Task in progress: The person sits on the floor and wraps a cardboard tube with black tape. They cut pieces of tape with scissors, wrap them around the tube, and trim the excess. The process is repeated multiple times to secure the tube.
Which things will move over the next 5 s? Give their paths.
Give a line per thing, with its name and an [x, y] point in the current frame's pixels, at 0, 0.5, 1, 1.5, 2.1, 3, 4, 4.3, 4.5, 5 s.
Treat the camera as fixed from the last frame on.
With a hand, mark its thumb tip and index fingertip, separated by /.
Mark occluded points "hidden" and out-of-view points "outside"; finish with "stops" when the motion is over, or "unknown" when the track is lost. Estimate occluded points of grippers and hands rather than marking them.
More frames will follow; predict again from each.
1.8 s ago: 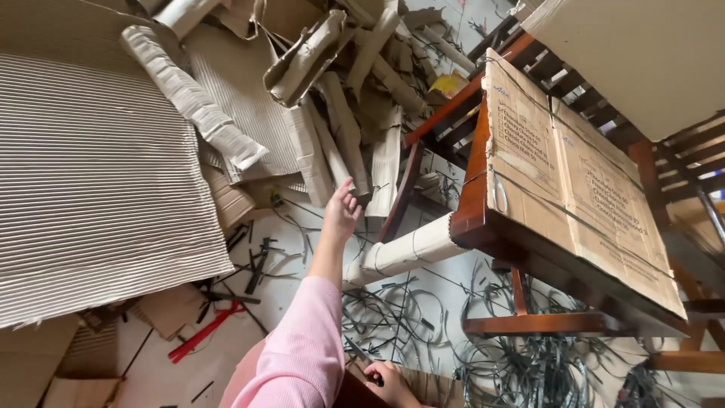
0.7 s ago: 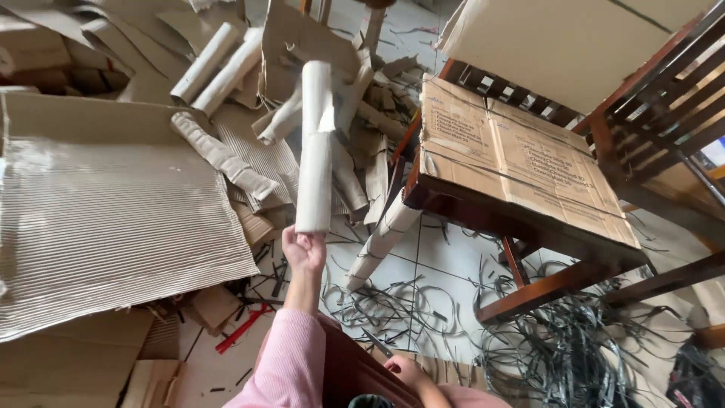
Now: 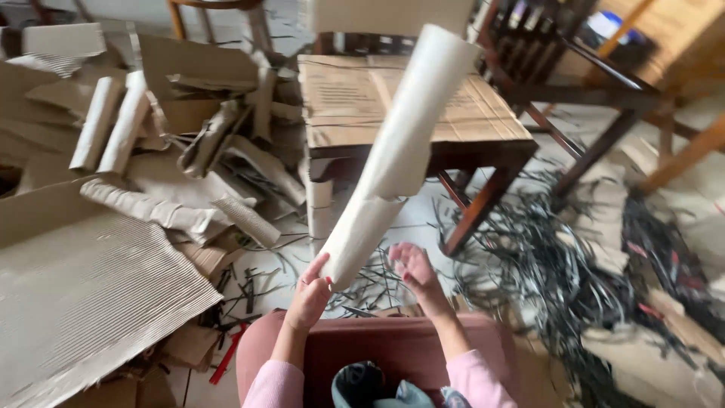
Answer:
rolled corrugated cardboard tube: [397, 159] [525, 252] [576, 305] [544, 295] [574, 303] [580, 283] [533, 267] [519, 278] [531, 274] [512, 255]
wooden chair with cardboard-covered seat: [402, 119] [402, 119] [402, 119] [402, 119] [402, 119] [402, 119] [394, 119] [375, 117] [365, 122] [353, 119]
left hand: [325, 284]/[326, 258] [420, 315]/[434, 321] [436, 273]/[445, 258] [463, 282]/[463, 258] [463, 283]/[467, 276] [452, 294]/[447, 289] [481, 220]/[468, 204] [462, 226]/[448, 210] [447, 227]/[439, 210] [404, 273]/[394, 248]
right hand: [400, 272]/[398, 241] [462, 250]/[502, 269] [496, 271]/[515, 275] [487, 253]/[490, 289] [504, 268]/[527, 277] [503, 278]/[522, 278] [486, 263]/[507, 268] [477, 273]/[500, 277] [474, 276]/[496, 277] [464, 270]/[478, 266]

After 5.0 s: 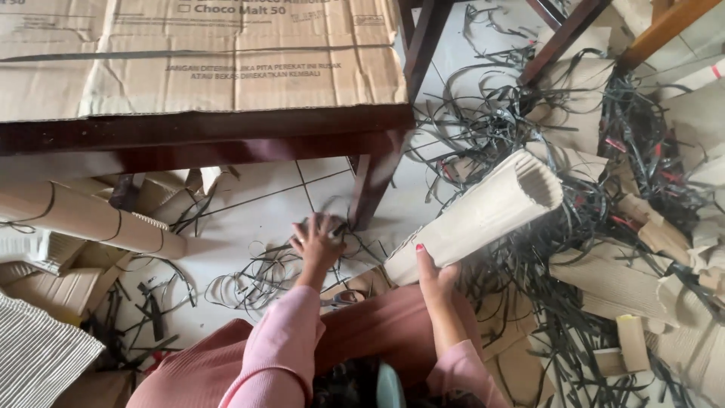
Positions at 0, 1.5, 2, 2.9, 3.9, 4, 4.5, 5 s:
rolled corrugated cardboard tube: [476, 221] [385, 225] [361, 197] [361, 197] [353, 202] stops
left hand: [348, 244]/[331, 213] [360, 248]/[350, 228] [333, 206]/[323, 193] [362, 235]/[343, 191] outside outside outside [317, 311]/[311, 277]
right hand: [416, 248]/[433, 237] [344, 243]/[383, 216] [361, 216]/[401, 195] [353, 221]/[374, 191] [361, 261]/[360, 251] [341, 270]/[340, 261] [300, 304]/[301, 300] [357, 278]/[345, 276]

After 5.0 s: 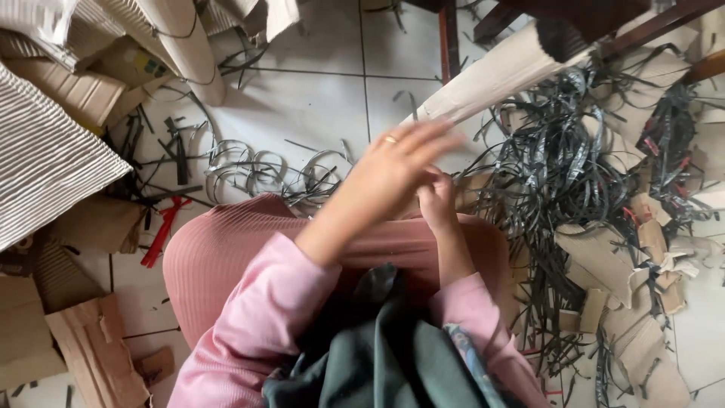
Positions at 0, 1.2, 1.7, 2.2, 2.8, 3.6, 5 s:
black-handled scissors: [361, 205] [361, 205] [380, 179] [385, 171] [416, 187] [399, 163] [408, 172]
strip of black tape: hidden [390, 116] [390, 120] [388, 140] [370, 81] [371, 83] [378, 133]
left hand: [435, 178]/[464, 135] [371, 115]/[377, 112] [372, 126]/[382, 122] [382, 128]/[390, 124] [340, 78]/[350, 59] [342, 80]/[354, 63] [398, 159]/[405, 115]
right hand: [418, 179]/[408, 173] [387, 223]/[385, 227] [392, 194]/[393, 193] [391, 190]/[399, 179] [416, 211]/[416, 203] [429, 181]/[382, 195] [451, 198]/[398, 209]

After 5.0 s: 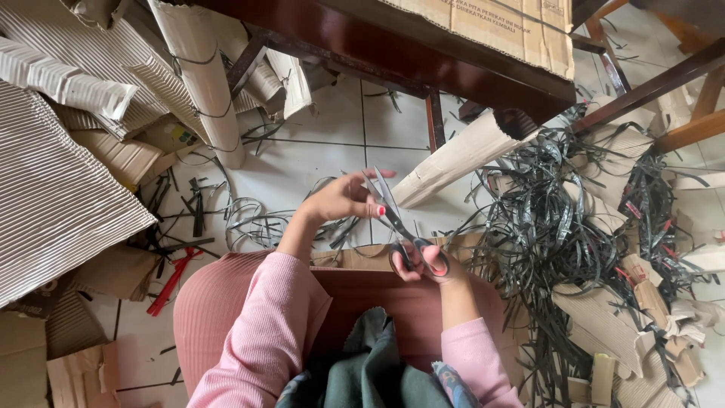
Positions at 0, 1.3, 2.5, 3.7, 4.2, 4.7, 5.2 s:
black-handled scissors: [399, 227] [412, 213] [426, 145] [383, 243] [378, 255] [374, 222] [372, 222]
strip of black tape: [372, 193] [365, 189] [397, 188] [350, 170] stops
left hand: [388, 215]/[395, 178] [359, 177]/[359, 185] [381, 204]/[381, 207] [345, 162]/[355, 163] [331, 160]/[342, 156] [341, 163]/[351, 159] [348, 164]/[357, 162]
right hand: [437, 250]/[391, 260] [396, 232]/[399, 243] [422, 167]/[425, 173] [385, 255]/[362, 278] [370, 252]/[368, 298] [379, 227]/[352, 260] [378, 232]/[358, 258]

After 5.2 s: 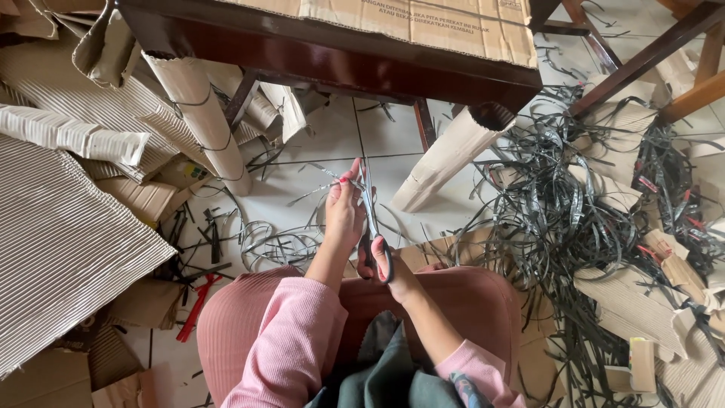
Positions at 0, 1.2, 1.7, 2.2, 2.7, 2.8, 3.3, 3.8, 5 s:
black-handled scissors: [373, 229] [378, 229] [404, 210] [402, 182] [431, 127] [434, 111] [559, 88] [458, 215] [374, 271]
strip of black tape: [342, 182] [355, 184] [365, 188] [388, 204] [407, 206] [410, 199] [391, 211] [382, 214] [330, 178]
left hand: [343, 178]/[351, 174] [355, 178]/[366, 180] [363, 181]/[373, 185] [393, 208]/[396, 209] [409, 223]/[409, 230] [407, 222]/[408, 233] [376, 216]/[376, 232] [361, 209]/[364, 221] [320, 170]/[330, 175]
right hand: [381, 239]/[365, 266] [387, 237]/[363, 261] [381, 228]/[393, 225] [402, 202]/[404, 206] [427, 151]/[436, 155] [435, 133]/[443, 145] [530, 110]/[535, 119] [435, 226]/[440, 225] [415, 287]/[366, 321]

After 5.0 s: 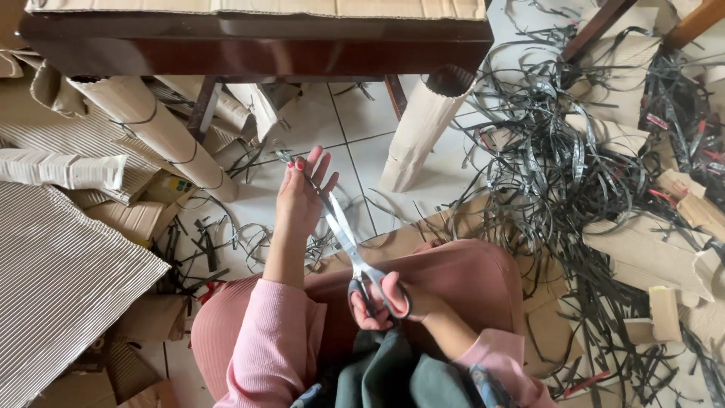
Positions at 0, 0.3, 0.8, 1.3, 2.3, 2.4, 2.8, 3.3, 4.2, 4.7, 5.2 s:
black-handled scissors: [357, 261] [346, 245] [360, 221] [359, 226] [394, 149] [406, 127] [480, 65] [532, 128] [487, 178] [361, 257] [343, 224]
strip of black tape: [304, 172] [306, 168] [323, 166] [323, 171] [362, 180] [368, 178] [389, 167] [403, 181] [302, 167] [299, 160] [314, 165]
left hand: [293, 165]/[303, 169] [297, 164]/[307, 168] [321, 167]/[336, 158] [318, 169]/[332, 179] [364, 184]/[369, 194] [366, 185]/[369, 193] [366, 191]/[372, 206] [353, 195]/[356, 217] [293, 159]/[301, 166] [291, 159]/[300, 164] [308, 165]/[314, 171]
right hand: [397, 272]/[357, 311] [372, 256]/[340, 289] [381, 228]/[347, 257] [387, 236]/[351, 266] [374, 174]/[378, 172] [381, 160]/[386, 155] [435, 106]/[443, 102] [487, 156]/[491, 158] [473, 183]/[459, 205] [391, 271]/[357, 301] [366, 225]/[329, 259]

